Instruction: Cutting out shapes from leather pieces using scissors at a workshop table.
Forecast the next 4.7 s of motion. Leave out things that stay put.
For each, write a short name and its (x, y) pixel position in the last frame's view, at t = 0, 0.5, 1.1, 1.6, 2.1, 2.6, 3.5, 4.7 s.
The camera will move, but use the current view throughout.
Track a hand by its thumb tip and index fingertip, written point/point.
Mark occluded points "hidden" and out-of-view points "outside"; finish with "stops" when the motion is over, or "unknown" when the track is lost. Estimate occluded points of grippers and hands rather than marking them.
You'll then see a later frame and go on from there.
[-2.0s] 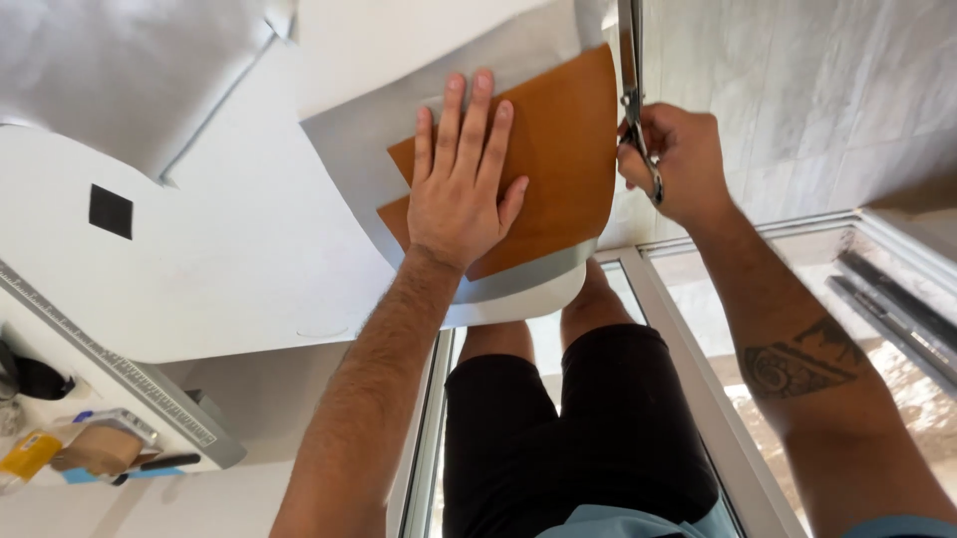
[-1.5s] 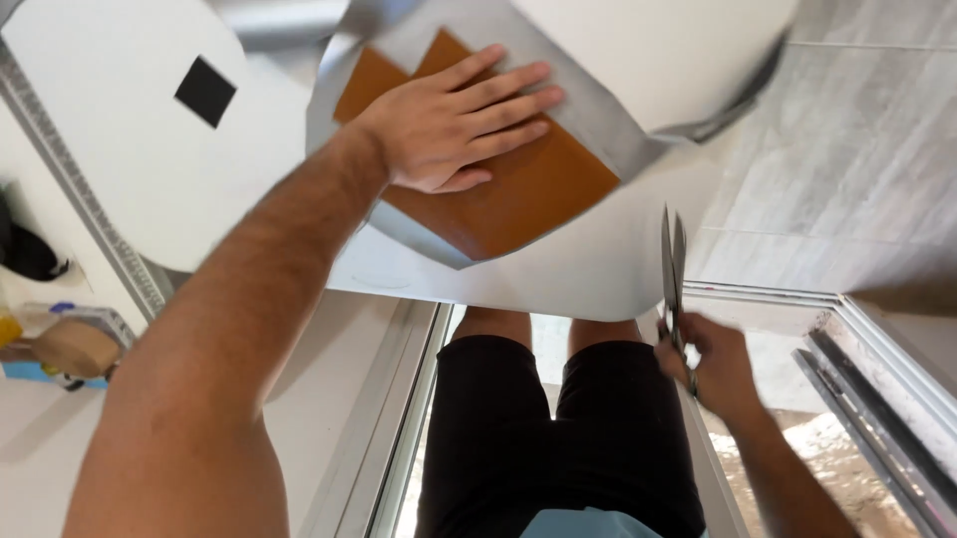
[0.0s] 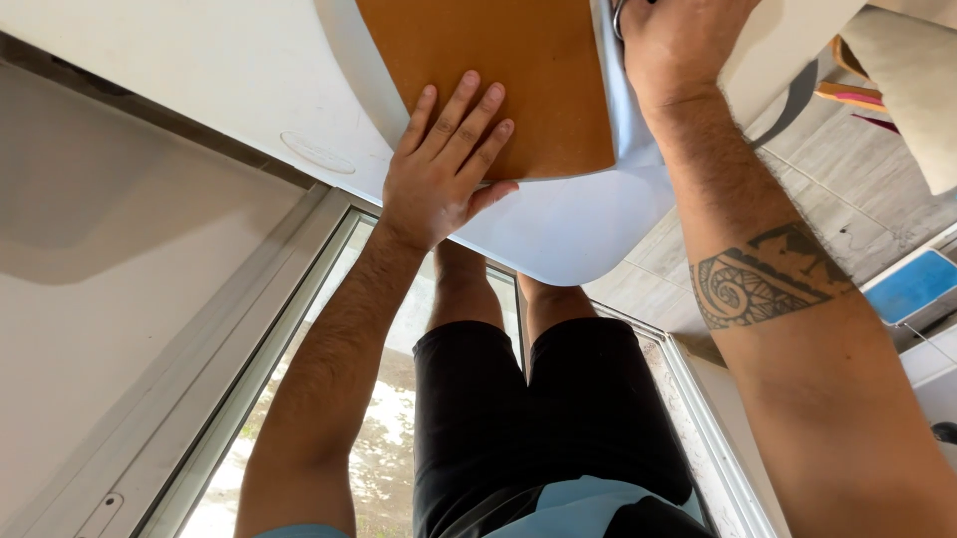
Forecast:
large metal scissors: hidden (649, 9) (678, 169) (631, 133) (658, 295) (628, 310) (631, 259) (612, 300)
brown leather piece with silver-gray backing: (496, 67) (497, 67) (499, 70) (502, 80) (498, 60) (502, 81) (506, 98) (694, 84)
left hand: (526, 184)/(514, 120) (389, 110)/(396, 74) (390, 112)/(408, 77) (392, 111)/(407, 79) (528, 191)/(519, 122) (584, 188)/(587, 151) (598, 181)/(592, 179) (700, 203)/(727, 140)

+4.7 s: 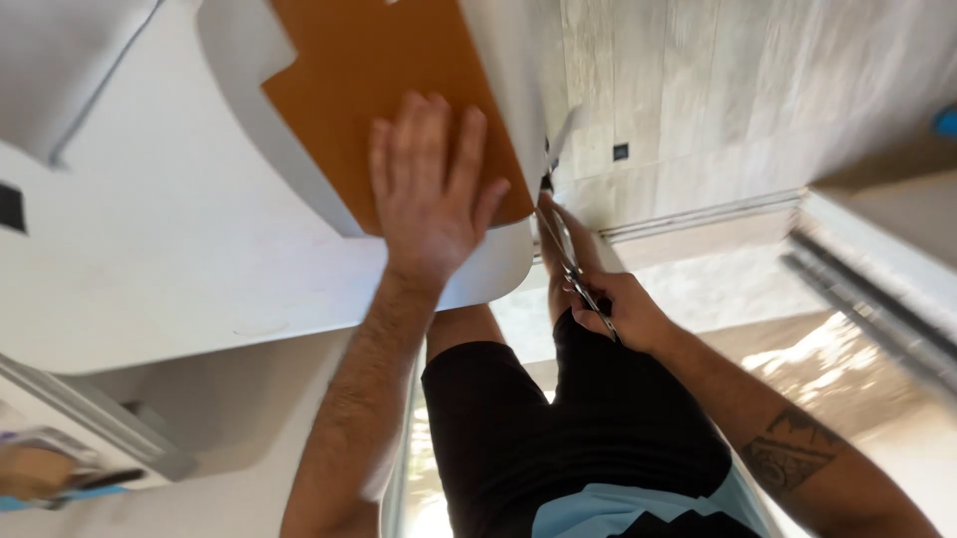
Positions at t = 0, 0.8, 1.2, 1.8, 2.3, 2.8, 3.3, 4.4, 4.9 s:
large metal scissors: (573, 269) (539, 262) (542, 252) (540, 249) (544, 251) (543, 224) (542, 218) (541, 213) (542, 186)
brown leather piece with silver-gray backing: (396, 105) (450, 98) (444, 104) (439, 108) stops
left hand: (511, 174)/(476, 113) (535, 145)/(501, 50) (532, 139)/(498, 54) (529, 137)/(494, 57) (528, 136)/(490, 58) (524, 134)/(484, 56) stops
right hand: (577, 315)/(575, 306) (530, 297)/(529, 272) (532, 293)/(532, 274) (538, 292)/(534, 276) (539, 288)/(539, 279) (540, 272)/(532, 251) (539, 261)/(535, 239) (531, 255)/(535, 240) (537, 228)/(542, 216)

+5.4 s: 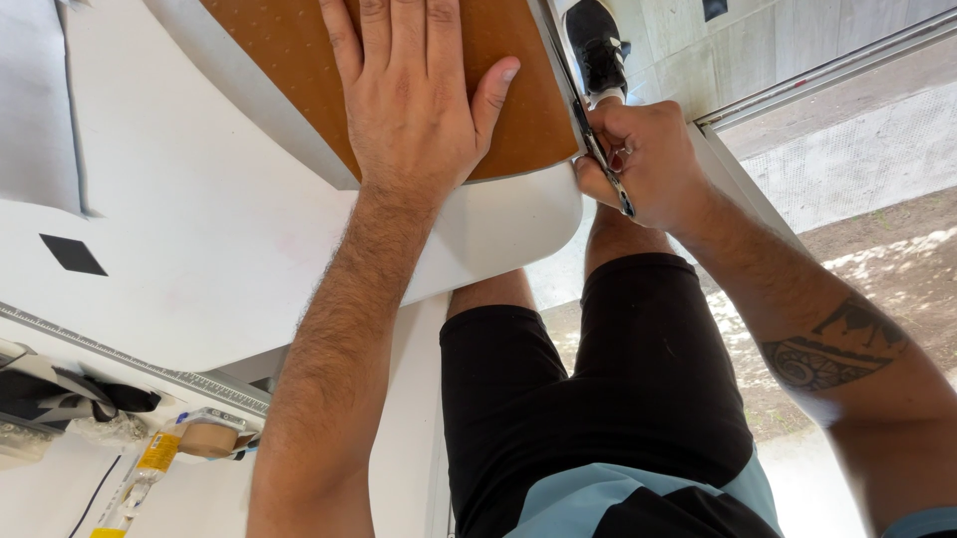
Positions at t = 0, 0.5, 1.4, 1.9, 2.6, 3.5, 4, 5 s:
large metal scissors: (583, 112) (575, 91) (573, 78) (561, 52) (561, 52) (565, 22) outside (661, 30)
left hand: (517, 51)/outside (520, 55)/outside (520, 51)/outside (519, 50)/outside (521, 53)/outside (529, 57)/outside (529, 46)/outside (512, 152)/(499, 39)
right hand: (581, 164)/(590, 156) (588, 149)/(575, 121) (576, 129)/(576, 117) (564, 85)/(548, 64) (558, 79)/(537, 52) (524, 47)/outside outside (656, 104)/(657, 92)

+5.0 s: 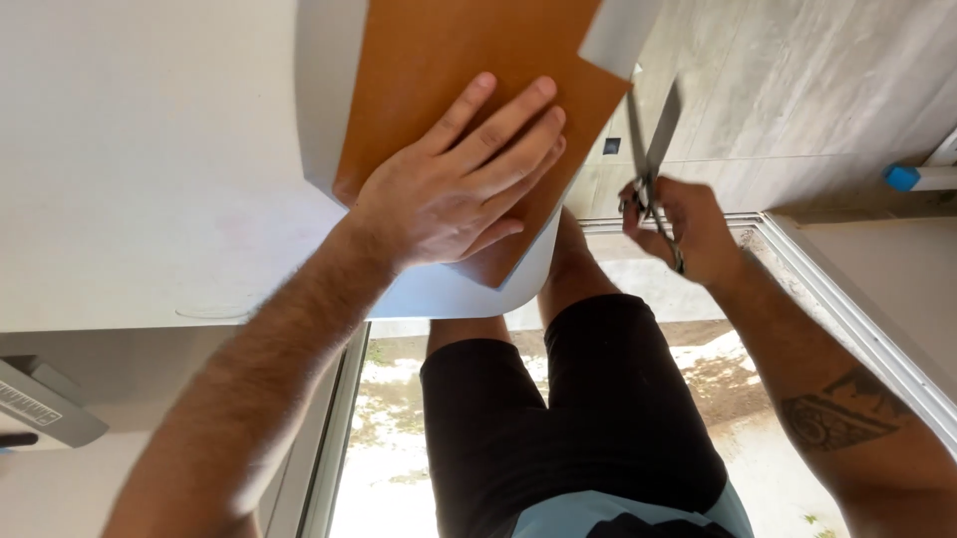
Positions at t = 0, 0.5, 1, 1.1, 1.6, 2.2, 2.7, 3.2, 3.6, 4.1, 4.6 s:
large metal scissors: (646, 179) (611, 204) (605, 202) (604, 205) (611, 210) (613, 209) (614, 209) (614, 210) (613, 207) (610, 191) (611, 191)
brown leather piece with silver-gray backing: (464, 102) (467, 104) (464, 104) (463, 110) (455, 119) (447, 129) stops
left hand: (519, 223)/(564, 140) (470, 220)/(548, 169) (467, 220)/(537, 172) (463, 222)/(535, 176) (477, 219)/(539, 180) (462, 217)/(538, 170) (473, 214)/(541, 169) (461, 216)/(537, 170) stops
right hand: (624, 228)/(628, 220) (605, 245)/(606, 233) (603, 249)/(615, 240) (602, 254)/(607, 228) (610, 253)/(603, 224) (615, 255)/(610, 231) (616, 254)/(610, 232) (618, 254)/(611, 233) (615, 250)/(613, 233) (609, 231)/(606, 209) (607, 232)/(605, 209)

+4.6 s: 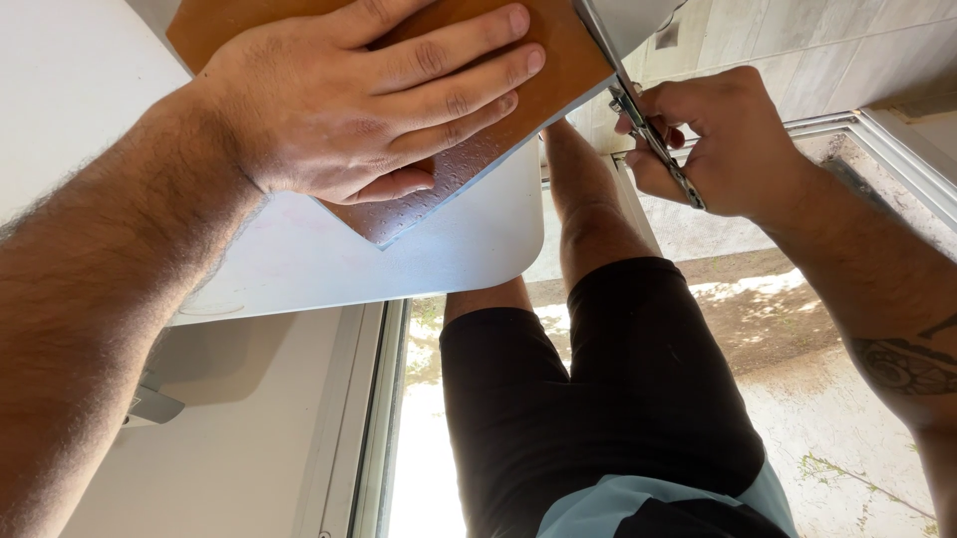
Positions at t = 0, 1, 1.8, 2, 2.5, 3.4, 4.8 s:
large metal scissors: (630, 102) (635, 178) (663, 99) (669, 103) (677, 105) (676, 92) (654, 92)
brown leather piece with silver-gray backing: (396, 54) (372, 29) (379, 37) (380, 41) (379, 45) (379, 51) (388, 35)
left hand: (438, 156)/(517, 81) (408, 174)/(483, 111) (417, 171)/(487, 112) (419, 173)/(489, 108) (420, 174)/(489, 111) (427, 168)/(491, 111) (397, 182)/(496, 126)
right hand: (630, 155)/(624, 126) (641, 220)/(641, 211) (662, 159)/(659, 129) (670, 160)/(667, 131) (679, 159)/(675, 134) (680, 151)/(678, 127) (649, 154)/(645, 123)

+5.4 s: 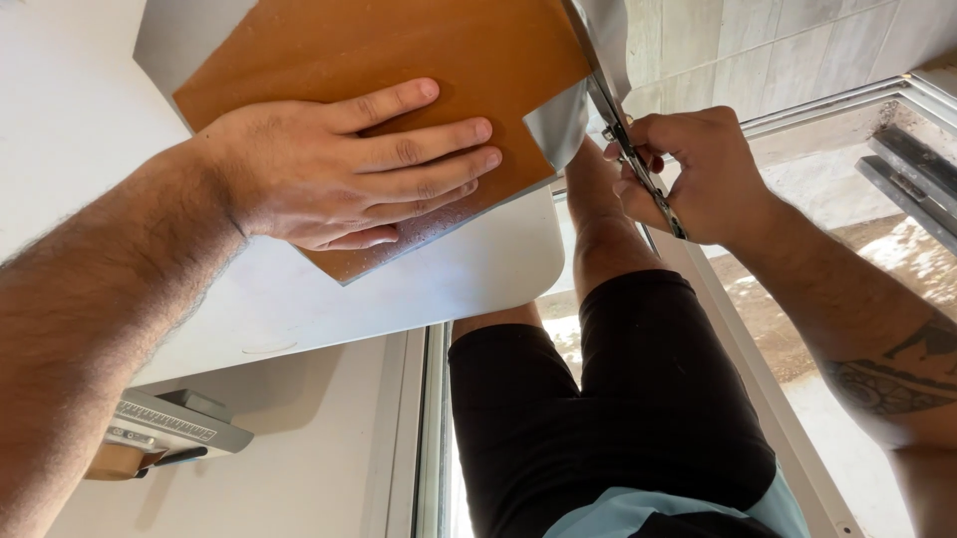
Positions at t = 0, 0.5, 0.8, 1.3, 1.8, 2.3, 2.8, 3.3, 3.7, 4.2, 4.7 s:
large metal scissors: (619, 130) (625, 125) (623, 118) (611, 83) (603, 66) (599, 62) (603, 61) (593, 42) (589, 18) outside outside
brown leather piece with silver-gray backing: (381, 102) (376, 102) (375, 98) (373, 94) (372, 90) (372, 95) (370, 95) (375, 96) (375, 99) (379, 100) (360, 109)
left hand: (407, 226)/(487, 171) (400, 223)/(482, 168) (400, 220)/(484, 166) (397, 221)/(479, 165) (382, 230)/(470, 182) (380, 217)/(465, 175) (384, 217)/(468, 170) (384, 218)/(464, 175) (386, 222)/(466, 172) (377, 221)/(459, 169) (341, 230)/(424, 195)
right hand: (621, 180)/(612, 155) (631, 177)/(618, 155) (623, 173)/(618, 150) (613, 142)/(602, 117) (604, 136)/(598, 114) (602, 122)/(594, 101) (603, 121)/(600, 99) (590, 94)/(600, 79) (606, 78)/(598, 55) (584, 30)/outside outside

